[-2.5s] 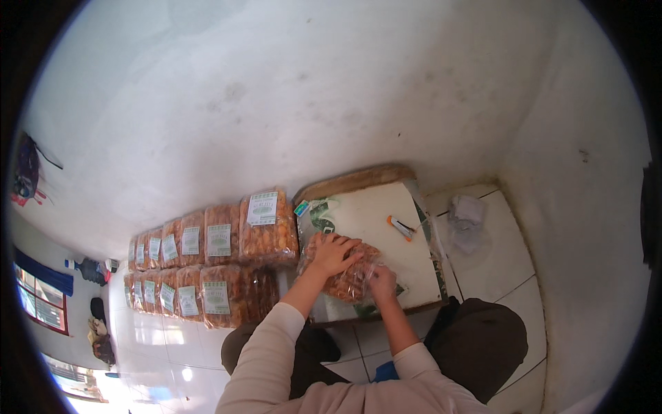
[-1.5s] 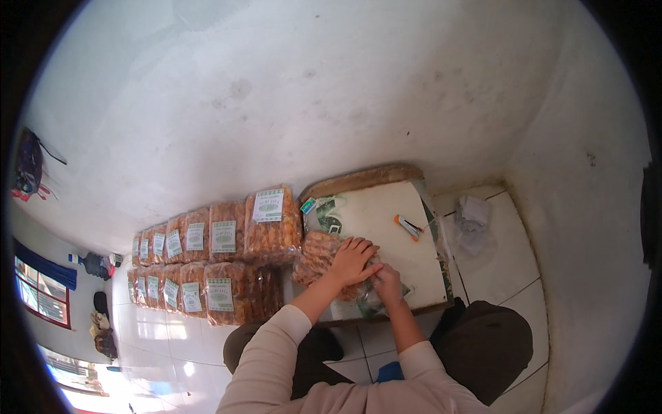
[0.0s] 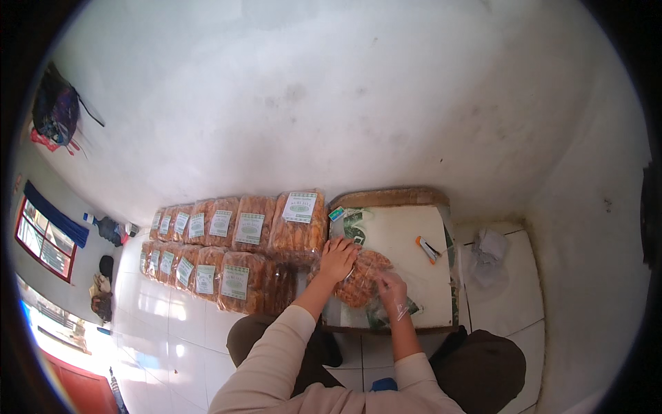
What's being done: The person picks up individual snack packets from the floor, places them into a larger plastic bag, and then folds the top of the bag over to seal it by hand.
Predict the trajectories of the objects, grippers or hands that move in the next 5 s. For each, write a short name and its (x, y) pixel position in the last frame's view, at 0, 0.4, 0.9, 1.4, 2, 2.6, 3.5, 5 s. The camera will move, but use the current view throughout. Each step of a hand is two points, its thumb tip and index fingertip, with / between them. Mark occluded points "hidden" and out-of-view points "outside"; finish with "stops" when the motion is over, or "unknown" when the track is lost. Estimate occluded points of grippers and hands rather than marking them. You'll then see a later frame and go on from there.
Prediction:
left hand: (355, 252)/(358, 247) (359, 254)/(361, 249) (361, 257)/(363, 251) (362, 259)/(364, 251) (377, 260)/(377, 252) (377, 260)/(379, 254) (379, 258)/(379, 252) (352, 241)/(353, 231)

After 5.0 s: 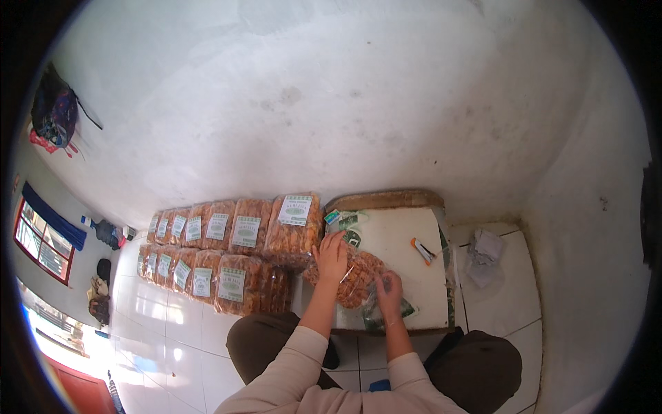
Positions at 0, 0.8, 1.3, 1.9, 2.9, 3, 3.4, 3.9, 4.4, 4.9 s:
large clear plastic bag of snack packets: (350, 276) (345, 270) (352, 270) (359, 267) (359, 266) (357, 263) (352, 264) (349, 269) stops
white and green paper label: hidden hidden hidden hidden hidden hidden hidden (471, 288) (442, 243) (447, 247)
left hand: (346, 245)/(346, 234) (372, 260)/(369, 249) (391, 269)/(387, 250) (398, 282)/(389, 259) (415, 287)/(418, 271) (417, 285)/(421, 267) (416, 281)/(418, 265) (434, 266)/(437, 236) (420, 249)/(426, 248) (433, 286)/(439, 287)
right hand: (382, 277)/(384, 275) (386, 282)/(385, 275) (448, 292)/(447, 293) (486, 248)/(491, 242) (469, 293)/(469, 278) (470, 294)/(471, 278) (466, 294)/(466, 288) (473, 275)/(468, 272) (459, 271)/(454, 261) (479, 250)/(477, 244)

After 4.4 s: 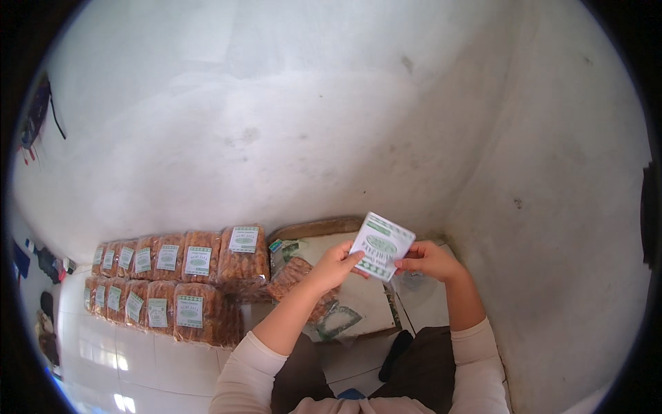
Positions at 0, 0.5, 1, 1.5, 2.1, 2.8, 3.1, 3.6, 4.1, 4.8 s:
large clear plastic bag of snack packets: (301, 289) (301, 289) (298, 287) (307, 291) (308, 291) (309, 290) (308, 291) (309, 292) (311, 299) (308, 302)
white and green paper label: (381, 246) (385, 248) (387, 275) (390, 317) (361, 311) (343, 309) (339, 310) (335, 304) (326, 309) (320, 310)
left hand: (364, 252)/(368, 252) (379, 279)/(384, 280) (336, 289)/(338, 281) (354, 337)/(359, 327) (359, 344)/(361, 331) (364, 343)/(367, 327) (363, 348)/(364, 328) (362, 349)/(358, 334) (368, 359)/(359, 341) (363, 367)/(357, 351)
right hand: (398, 265)/(392, 259) (411, 248)/(409, 244) (403, 264)/(399, 256) (398, 310)/(395, 306) (372, 316)/(371, 312) (359, 319)/(359, 318) (357, 319)/(354, 317) (348, 310)/(347, 310) (334, 313)/(335, 312) (327, 314)/(332, 316)

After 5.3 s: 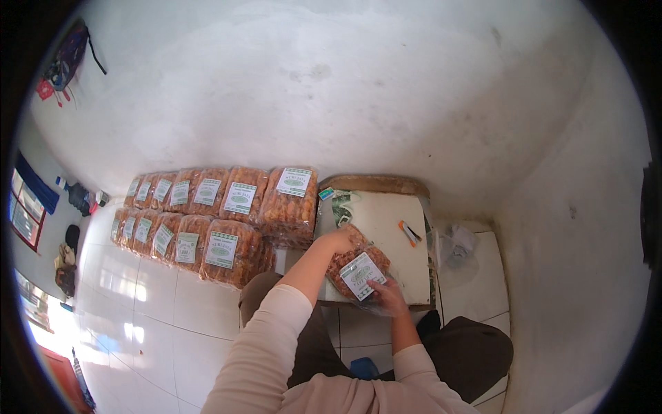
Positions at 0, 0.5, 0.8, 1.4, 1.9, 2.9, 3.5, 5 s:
left hand: (356, 249)/(359, 236) (355, 253)/(344, 233) (353, 255)/(343, 233) (338, 272)/(341, 231) stops

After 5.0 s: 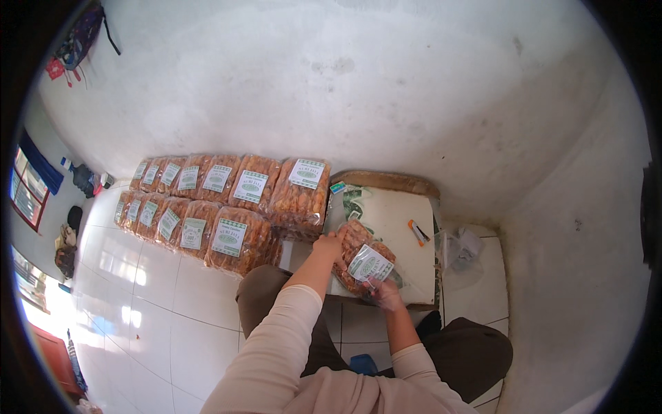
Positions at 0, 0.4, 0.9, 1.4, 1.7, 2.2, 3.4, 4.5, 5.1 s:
left hand: (342, 271)/(343, 225) (340, 270)/(342, 227) (341, 271)/(342, 229) (342, 270)/(341, 229) (343, 271)/(341, 229) (343, 271)/(342, 229) (354, 255)/(342, 230) (373, 254)/(359, 220) (510, 380)/(509, 378)
right hand: (369, 277)/(367, 274) (367, 278)/(366, 275) (371, 280)/(370, 278) (370, 278)/(368, 276) (380, 275)/(376, 275) (384, 272)/(371, 268) (381, 274)/(378, 280) (425, 284)/(421, 287) (499, 392)/(504, 381)

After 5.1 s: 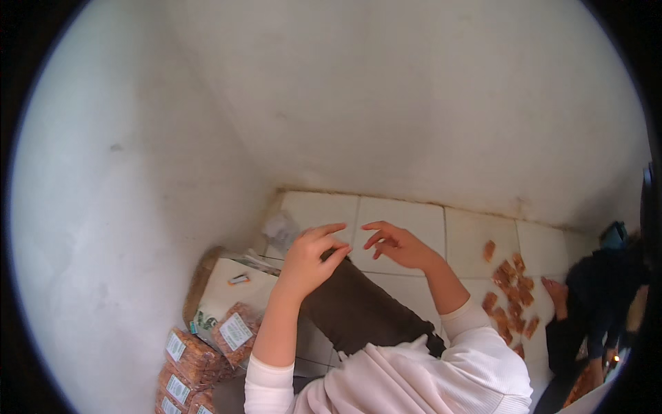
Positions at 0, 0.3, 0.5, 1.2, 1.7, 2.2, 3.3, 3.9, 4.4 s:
large clear plastic bag of snack packets: (238, 333) (238, 333) (238, 333) (238, 333) (238, 333) (248, 329) (207, 313) (208, 313) (212, 311)
white and green paper label: (236, 331) (236, 331) (236, 331) (236, 331) (236, 331) (246, 330) (208, 326) (208, 325) (214, 324)
small orange snack packet: hidden (466, 332) (466, 332) (410, 265) (191, 228) (190, 263) (147, 317) hidden hidden
left hand: (342, 246)/(342, 246) (436, 293)/(443, 277) (425, 306)/(430, 288) (364, 268)/(368, 249) (255, 279)/(251, 275) (280, 295)/(278, 293) (173, 312)/(172, 301) (179, 306)/(174, 289) (176, 308)/(174, 292)
right hand: (378, 245)/(367, 238) (450, 295)/(454, 286) (468, 326)/(477, 320) (400, 266)/(404, 250) (204, 233)/(200, 202) (218, 264)/(204, 239) (178, 305)/(166, 299) (192, 302)/(190, 301) (202, 302)/(203, 301)

